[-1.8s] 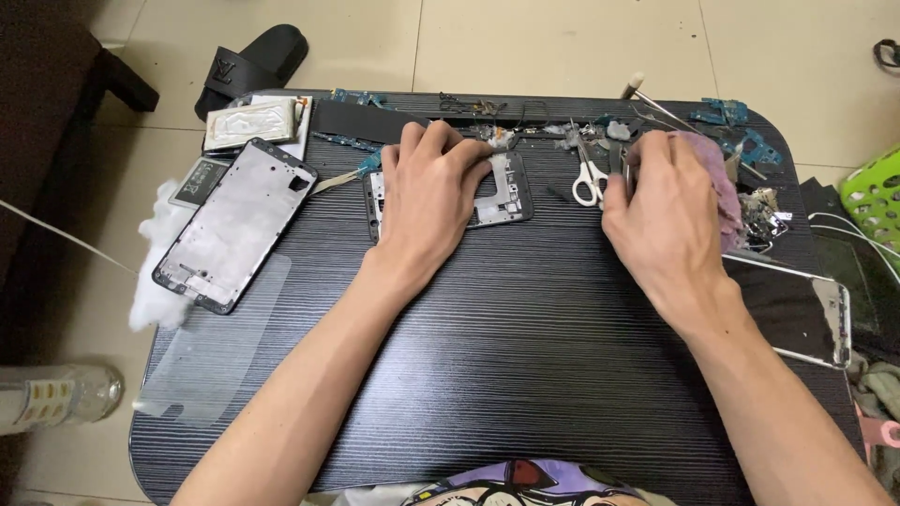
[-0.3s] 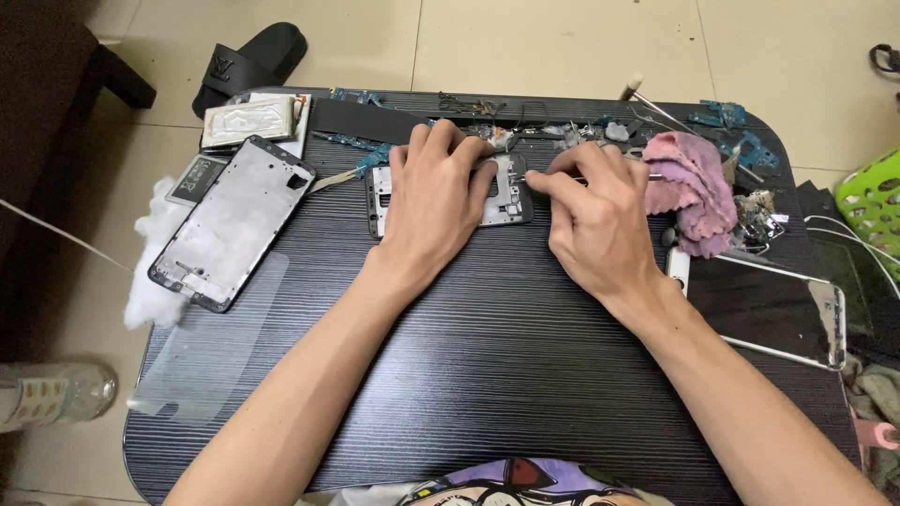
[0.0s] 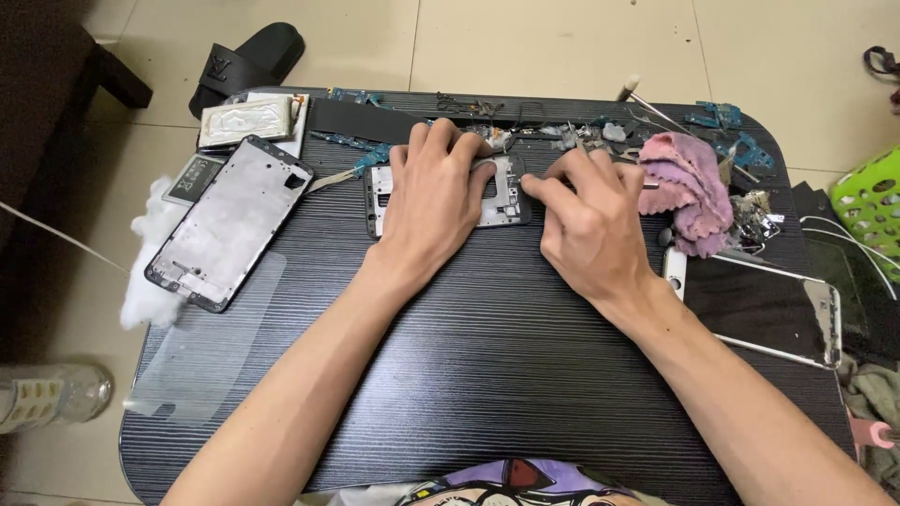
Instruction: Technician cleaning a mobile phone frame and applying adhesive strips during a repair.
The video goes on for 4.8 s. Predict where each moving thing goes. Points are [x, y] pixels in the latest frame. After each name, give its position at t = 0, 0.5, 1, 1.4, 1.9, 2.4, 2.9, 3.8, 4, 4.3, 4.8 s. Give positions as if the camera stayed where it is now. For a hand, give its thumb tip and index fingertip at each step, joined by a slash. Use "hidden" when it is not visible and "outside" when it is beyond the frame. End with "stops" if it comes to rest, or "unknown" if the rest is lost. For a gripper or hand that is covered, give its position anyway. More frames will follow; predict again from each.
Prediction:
gray phone midframe with cutouts: [450, 195] [450, 195] [450, 195] [450, 195] [450, 195] [449, 198] [467, 195] [519, 130] [551, 127] [563, 114] [548, 140]
left hand: [491, 166]/[485, 158] [495, 169]/[483, 161] [496, 168]/[484, 161] [494, 168]/[485, 162] [495, 169]/[483, 161] [495, 171]/[484, 162] [477, 152]/[462, 144] [485, 165]/[500, 156] [494, 170]/[500, 156] [497, 150]/[501, 150] [485, 153]/[495, 145]
right hand: [555, 184]/[526, 189] [553, 183]/[526, 190] [551, 182]/[525, 192] [554, 180]/[527, 189] [551, 183]/[525, 194] [551, 185]/[528, 199] [556, 182]/[545, 172] [562, 180]/[550, 159] [568, 174]/[554, 150] [574, 175]/[556, 146] [554, 191]/[540, 163]

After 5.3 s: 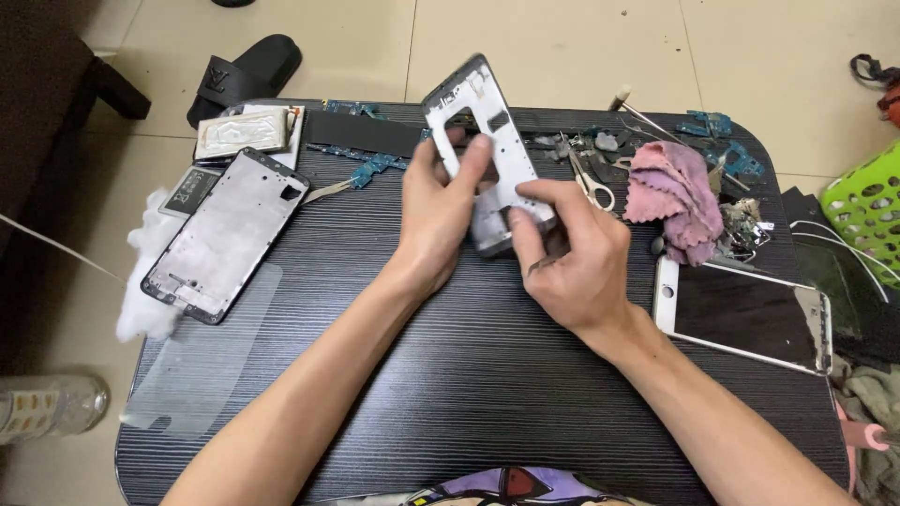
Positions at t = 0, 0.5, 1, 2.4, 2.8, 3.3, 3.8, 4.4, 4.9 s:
gray phone midframe with cutouts: [487, 155] [469, 194] [462, 227] [465, 242] stops
metal tweezers: hidden [544, 189] [552, 181] [574, 206] [575, 204] [570, 207] [574, 203] stops
left hand: [490, 137]/[467, 132] [468, 182]/[446, 105] [453, 201]/[477, 147] [527, 231]/[477, 174] stops
right hand: [519, 208]/[517, 189] [557, 201]/[570, 163] [539, 202]/[539, 148] [536, 194]/[540, 181] [537, 195]/[538, 184] [536, 200]/[533, 189] [538, 192]/[537, 185] stops

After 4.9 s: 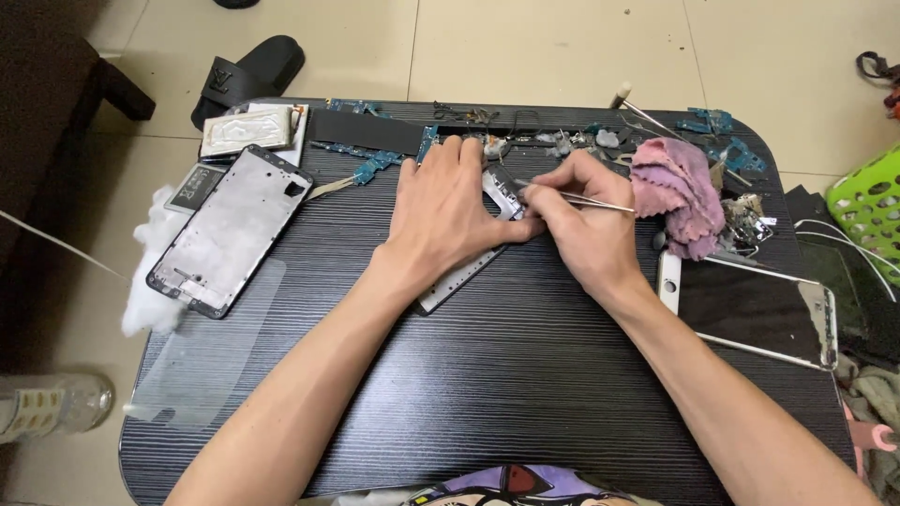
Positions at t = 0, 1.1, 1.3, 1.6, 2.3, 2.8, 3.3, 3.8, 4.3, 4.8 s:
metal tweezers: [575, 197] [575, 200] [578, 195] [584, 184] [585, 185] [584, 185] [586, 180] [582, 171] [573, 169] [579, 175]

